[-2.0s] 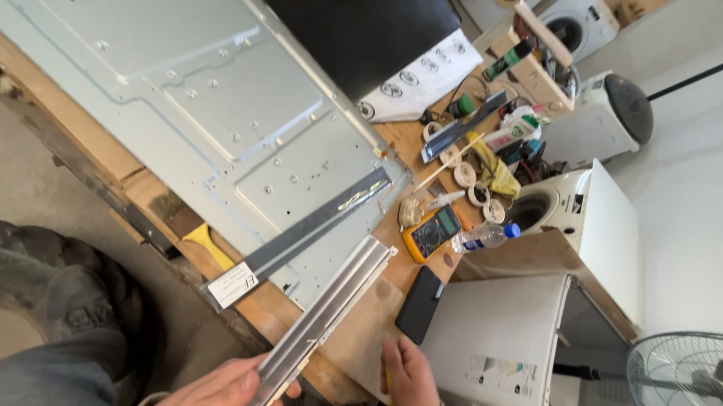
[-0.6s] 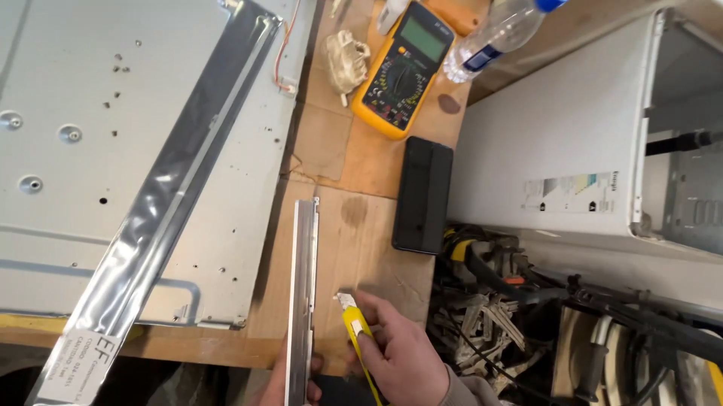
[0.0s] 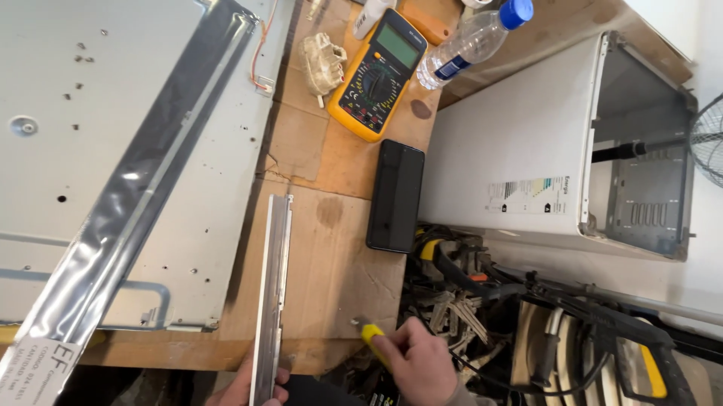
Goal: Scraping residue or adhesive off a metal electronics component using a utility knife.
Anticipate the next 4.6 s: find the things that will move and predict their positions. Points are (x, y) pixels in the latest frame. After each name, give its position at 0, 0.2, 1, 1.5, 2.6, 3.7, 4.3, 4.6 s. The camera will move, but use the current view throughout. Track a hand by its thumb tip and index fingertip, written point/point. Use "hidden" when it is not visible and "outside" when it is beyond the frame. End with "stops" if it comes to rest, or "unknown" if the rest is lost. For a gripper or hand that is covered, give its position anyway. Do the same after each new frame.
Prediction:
long silver metal rail: (271, 310) (272, 310) (268, 308) (271, 311) (273, 309) (267, 329) stops
yellow utility knife: (382, 348) (423, 346) (403, 369) (336, 388) (346, 350) (336, 318) (299, 342) (298, 343)
left hand: (281, 390)/(268, 333) (272, 372)/(272, 342) (266, 380)/(269, 343) (267, 372)/(271, 334) (271, 372)/(267, 335) (260, 395)/(262, 334) stops
right hand: (376, 342)/(393, 344) (418, 342)/(429, 331) (407, 378)/(397, 346) (354, 404)/(342, 377) (355, 359)/(343, 378) (324, 315)/(320, 283) (293, 345)/(289, 309) (295, 348)/(292, 312)

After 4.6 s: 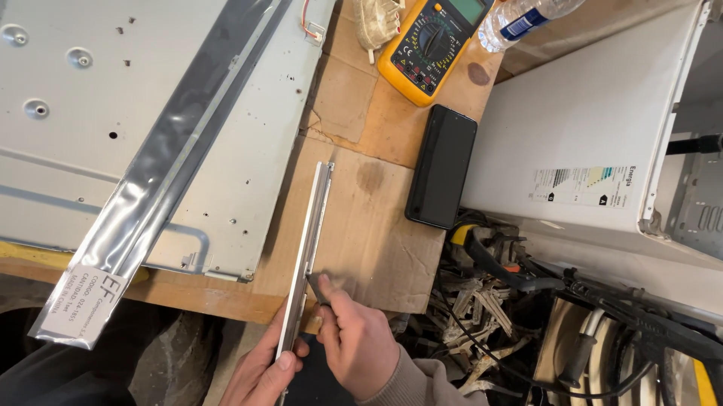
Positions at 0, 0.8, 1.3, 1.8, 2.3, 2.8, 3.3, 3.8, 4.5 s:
yellow utility knife: (327, 309) (327, 308) (323, 310) (321, 316) (320, 319) (317, 326) (328, 306) (319, 314) (319, 334)
right hand: (324, 314)/(322, 278) (326, 318)/(320, 280) (323, 329)/(321, 283) (320, 339)/(322, 291) (318, 346)/(323, 300) (317, 351)/(320, 308) (325, 318)/(329, 278) (318, 327)/(320, 290) (325, 354)/(321, 310)

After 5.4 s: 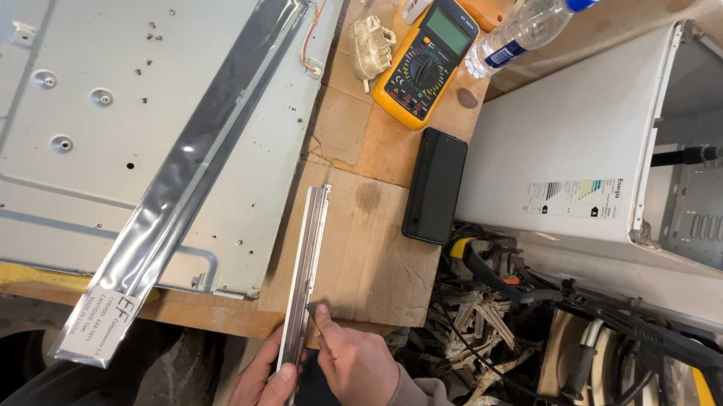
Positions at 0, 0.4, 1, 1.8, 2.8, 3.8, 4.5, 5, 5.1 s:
yellow utility knife: (321, 333) (316, 350) (321, 333) (318, 332) (319, 337) (325, 345) (324, 333) stops
right hand: (324, 349)/(322, 306) (323, 370)/(318, 328) (323, 348)/(321, 307) (324, 356)/(324, 311) (327, 358)/(323, 316) (328, 366)/(325, 324) (325, 348)/(325, 308) (327, 357)/(324, 312) (327, 358)/(324, 313)

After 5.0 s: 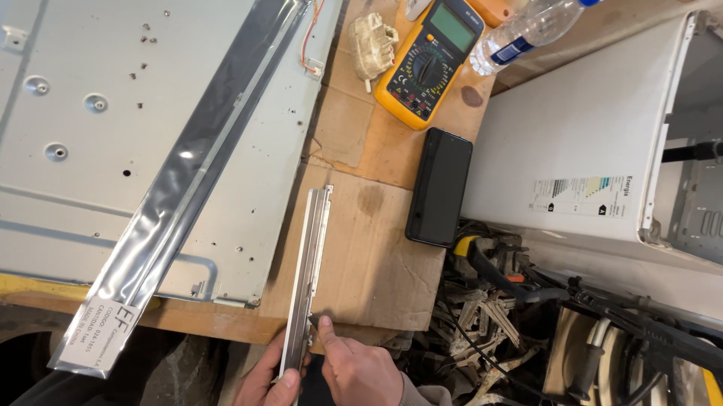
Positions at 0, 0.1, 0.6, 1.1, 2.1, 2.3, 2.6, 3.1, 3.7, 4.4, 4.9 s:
yellow utility knife: (323, 341) (322, 342) (326, 339) (322, 345) (325, 341) (322, 346) (318, 354) (322, 358) (323, 364) (320, 352) (320, 356)
left hand: (292, 371)/(295, 328) (291, 370)/(295, 329) (293, 368)/(296, 326) (292, 368)/(294, 326) (288, 367)/(297, 334) (288, 367)/(295, 335) (292, 367)/(296, 336) (296, 362)/(298, 326) (293, 356)/(296, 326) stops
right hand: (330, 363)/(328, 317) (331, 364)/(327, 318) (332, 359)/(330, 316) (331, 366)/(327, 321) (331, 364)/(324, 325) (331, 367)/(325, 326) (326, 378)/(320, 335) (328, 378)/(325, 337) (329, 382)/(321, 347) (323, 370)/(319, 328) (324, 372)/(323, 334)

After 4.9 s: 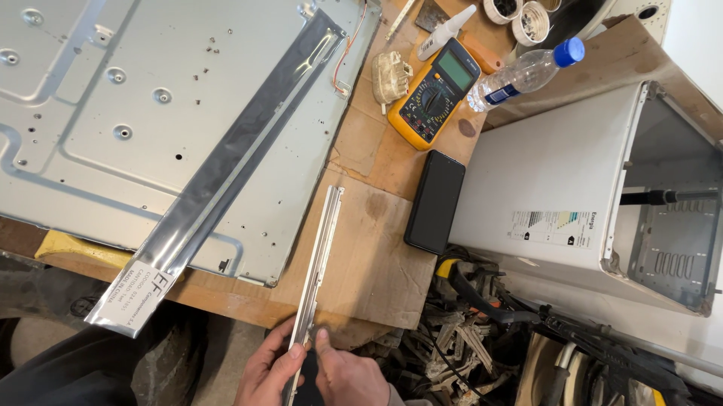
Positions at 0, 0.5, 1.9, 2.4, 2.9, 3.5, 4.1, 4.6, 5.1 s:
yellow utility knife: (320, 352) (319, 360) (321, 354) (320, 358) (324, 363) (319, 350) (322, 349) (327, 339) (330, 339)
left hand: (299, 347)/(299, 319) (298, 347)/(301, 319) (285, 369)/(293, 348) (290, 365)/(307, 361) (290, 362)/(309, 358) (292, 358)/(311, 357) (291, 356)/(311, 356) (291, 343)/(313, 355) (291, 338)/(313, 349)
right hand: (323, 368)/(324, 331) (322, 380)/(321, 340) (321, 370)/(319, 331) (320, 373)/(321, 335) (323, 376)/(318, 343) (316, 360)/(313, 329) (319, 357)/(317, 326) (321, 348)/(322, 318) (323, 347)/(325, 318)

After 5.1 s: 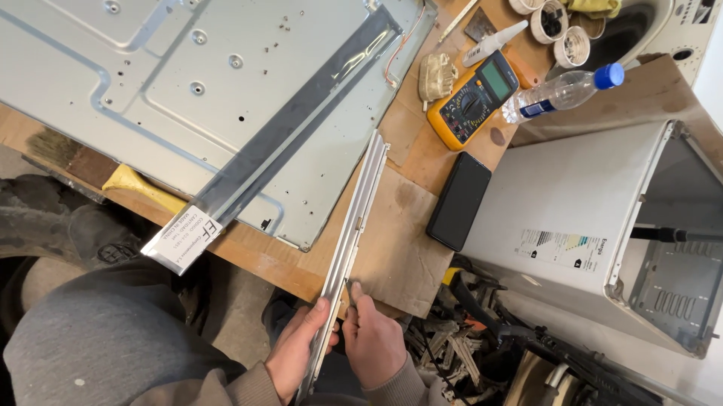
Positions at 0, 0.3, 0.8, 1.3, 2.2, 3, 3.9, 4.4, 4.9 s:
yellow utility knife: (355, 307) (355, 309) (355, 324) (352, 312) (342, 337) (347, 321) (346, 333) (359, 332) (345, 328)
right hand: (347, 312)/(352, 287) (350, 314)/(353, 291) (348, 330)/(351, 301) (349, 316)/(351, 287) (339, 349)/(341, 315) (345, 331)/(345, 300) (342, 347)/(343, 311) (358, 348)/(356, 315) (344, 341)/(344, 306)

